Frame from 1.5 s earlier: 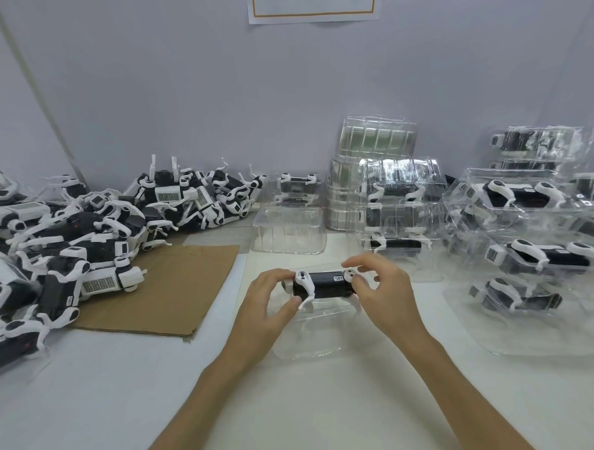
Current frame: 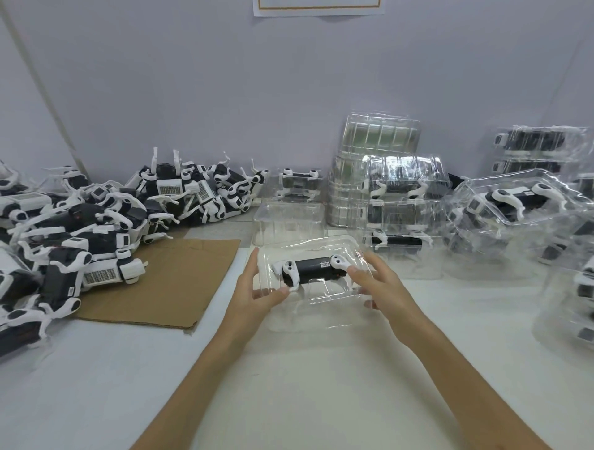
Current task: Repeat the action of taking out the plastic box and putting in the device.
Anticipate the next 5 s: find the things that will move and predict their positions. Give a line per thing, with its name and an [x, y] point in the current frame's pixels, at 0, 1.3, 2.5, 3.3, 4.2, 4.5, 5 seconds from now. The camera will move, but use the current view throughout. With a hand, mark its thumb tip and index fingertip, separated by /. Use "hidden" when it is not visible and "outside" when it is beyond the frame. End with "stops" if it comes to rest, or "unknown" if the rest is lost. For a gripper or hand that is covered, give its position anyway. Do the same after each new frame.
black and white robot dog: [314, 270] [314, 282] [310, 273] [280, 143] [297, 158] stops
clear plastic tray: [314, 283] [313, 298] [301, 291] [275, 149] [296, 163] stops
stack of clear plastic trays: [289, 225] [289, 225] [289, 225] [289, 225] [286, 225] [286, 235] [287, 250]
left hand: [287, 286]/[261, 244] [287, 288]/[265, 263] [243, 267]/[252, 253] [291, 321]/[289, 322] [295, 340]/[288, 320] [279, 292]/[283, 283] [273, 263]/[287, 257]
right hand: [347, 265]/[349, 251] [345, 271]/[357, 271] [318, 290]/[310, 284] [287, 148]/[284, 145] [272, 222]/[280, 215] [285, 231]/[284, 224] [301, 250]/[300, 240]

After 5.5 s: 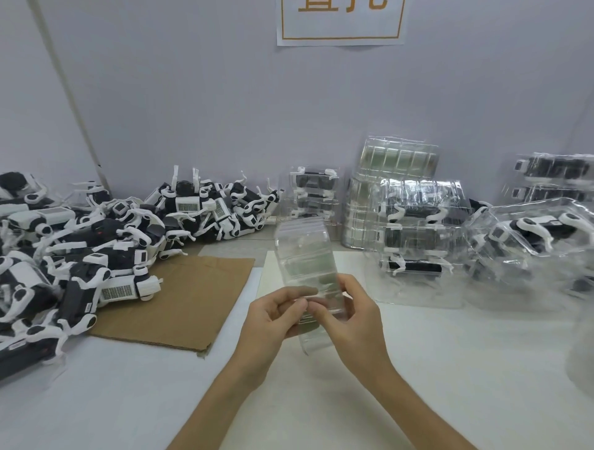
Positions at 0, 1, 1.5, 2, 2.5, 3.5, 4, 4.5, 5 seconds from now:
stack of clear plastic trays: [309, 278] [312, 280] [306, 279] [307, 280] [308, 278] [314, 221] [301, 251] [308, 254] [308, 254]
clear plastic tray: hidden hidden hidden hidden hidden [223, 261] [255, 280] [302, 278] [299, 279]
left hand: [304, 297]/[319, 290] [298, 288]/[312, 286] [304, 299]/[304, 297] [307, 298]/[294, 308] [301, 294]/[294, 308] [200, 267]/[207, 264] [223, 271]/[234, 265] [290, 287]/[308, 277] [297, 294]/[311, 290]
right hand: [307, 302]/[317, 281] [310, 297]/[323, 286] [304, 302]/[318, 291] [307, 296]/[320, 284] [320, 293]/[322, 279] [328, 238]/[328, 220] [306, 248]/[305, 233] [302, 305]/[309, 293] [300, 313]/[309, 297]

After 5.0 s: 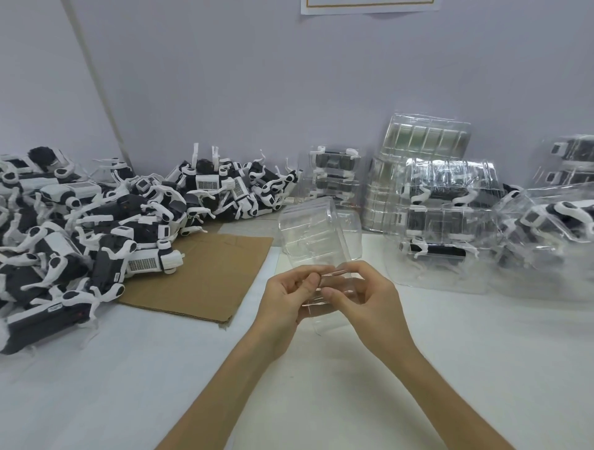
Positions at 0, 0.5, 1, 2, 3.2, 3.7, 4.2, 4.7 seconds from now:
clear plastic tray: [316, 260] [315, 261] [276, 252] [275, 270] [364, 328] stops
clear plastic tray: hidden hidden [384, 198] [322, 229] [322, 229] hidden hidden hidden
bunch of black and white robot dogs: [230, 188] [230, 188] [230, 188] [230, 188] [230, 188] [210, 186] [207, 188] [221, 215]
left hand: [319, 271]/[333, 268] [325, 272]/[324, 276] [228, 239]/[250, 251] [229, 258]/[239, 272] [253, 249]/[256, 248] [200, 207]/[177, 173] [203, 199]/[197, 198] [203, 225]/[216, 229]
right hand: [321, 290]/[331, 274] [328, 281]/[337, 268] [384, 219]/[389, 203] [291, 218]/[303, 209] [379, 255]/[365, 243] [237, 207]/[236, 157] [225, 198]/[222, 163] [254, 228]/[240, 214]

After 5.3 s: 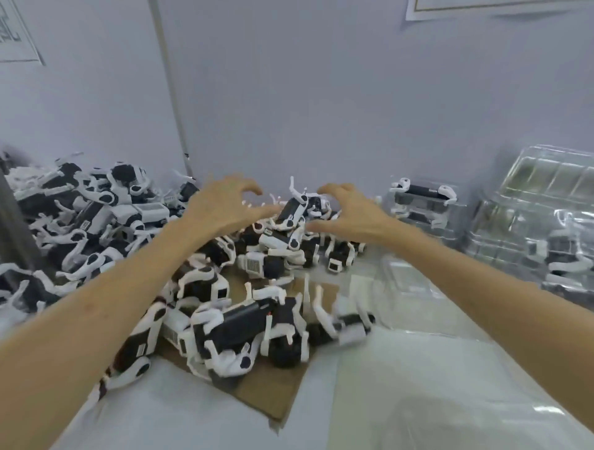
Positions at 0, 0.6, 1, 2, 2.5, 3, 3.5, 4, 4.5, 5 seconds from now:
clear plastic tray: [483, 425] [483, 425] [483, 425] [483, 425] [483, 425] [483, 425] [483, 425] outside outside outside
black and white robot dog: hidden hidden hidden [271, 402] outside outside outside outside outside outside
bunch of black and white robot dogs: [278, 241] [284, 241] [284, 275] [321, 270] stops
left hand: [284, 207]/[265, 196] [282, 222]/[274, 225] [294, 275]/[273, 253] [223, 270]/[255, 266] outside outside/[478, 438] outside/[439, 401] outside/[449, 413] outside/[475, 438] outside
right hand: [305, 228]/[315, 193] [278, 216]/[286, 205] [308, 253]/[327, 234] outside outside/[557, 348] outside outside outside outside outside

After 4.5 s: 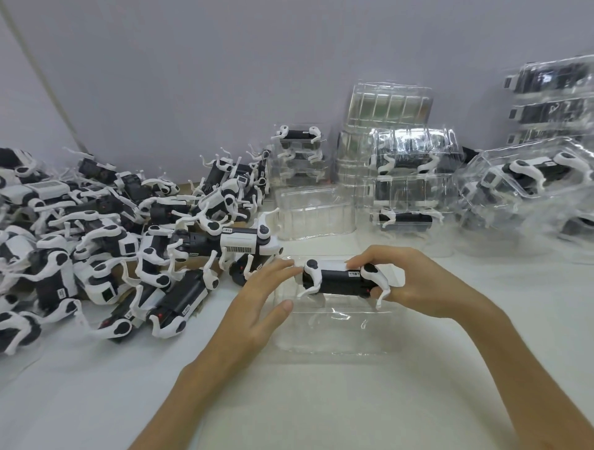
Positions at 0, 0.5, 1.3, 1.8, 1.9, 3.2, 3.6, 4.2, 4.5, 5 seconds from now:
clear plastic tray: [336, 308] [341, 307] [341, 309] [363, 301] [374, 304] [587, 297] [587, 297] [587, 297] [587, 297] hidden
black and white robot dog: [342, 281] [344, 289] [341, 295] [368, 287] [379, 290] outside outside outside outside hidden
black and white robot dog: [228, 241] [228, 241] [228, 241] [228, 241] [228, 241] [228, 245] [211, 233] [287, 228] [306, 275] [304, 275]
black and white robot dog: [245, 267] [245, 267] [245, 267] [245, 267] [245, 267] [247, 268] [245, 264] [236, 257] stops
left hand: [291, 296]/[302, 266] [294, 298]/[312, 274] [310, 310]/[328, 307] [291, 300]/[292, 263] [290, 297]/[293, 262] [245, 277]/[219, 243] [247, 280]/[244, 248] [270, 293]/[254, 252] [263, 277]/[254, 251] [259, 275]/[249, 249]
right hand: [367, 296]/[349, 268] [379, 260]/[364, 240] [368, 287]/[363, 258] [292, 309]/[292, 266] [309, 305]/[308, 265] [270, 258]/[277, 202] [248, 235]/[250, 217] [325, 216]/[316, 209] [332, 251]/[318, 238] [293, 218]/[289, 202]

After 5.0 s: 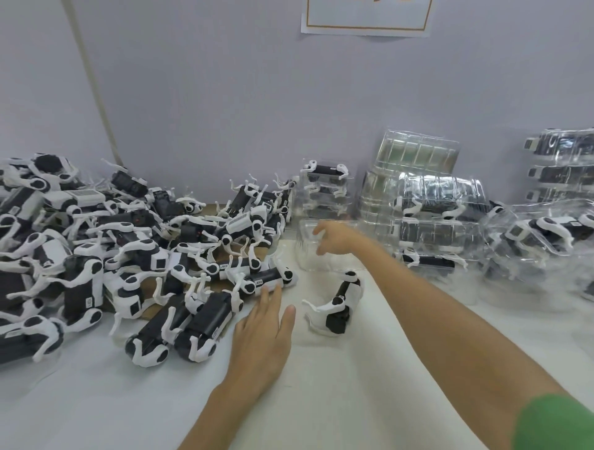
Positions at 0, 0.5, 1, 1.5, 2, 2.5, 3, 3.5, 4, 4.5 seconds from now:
stack of clear plastic trays: [332, 245] [297, 211] [308, 262] [306, 246] [361, 225] [319, 238] [335, 218] [343, 231] stops
clear plastic tray: hidden hidden hidden hidden hidden [422, 210] [424, 213] [415, 247] [390, 329] [384, 333]
black and white robot dog: [340, 304] [340, 304] [340, 304] [340, 304] [340, 304] [340, 304] [340, 304] [339, 292] [307, 273] [363, 243]
left hand: [288, 305]/[278, 277] [259, 276]/[283, 276] [270, 279]/[281, 271] [314, 282]/[316, 272] [350, 250]/[356, 250] [294, 238]/[306, 237] [337, 242]/[325, 220] [342, 307]/[350, 285] [314, 288]/[314, 264] [345, 261]/[349, 235]
right hand: [318, 250]/[314, 234] [338, 228]/[327, 217] [363, 276]/[345, 297] [350, 280]/[343, 273] [367, 265]/[369, 258] [420, 236]/[410, 240] [422, 237]/[419, 239] [424, 266]/[425, 241] [408, 347]/[393, 332] [346, 309]/[355, 242]

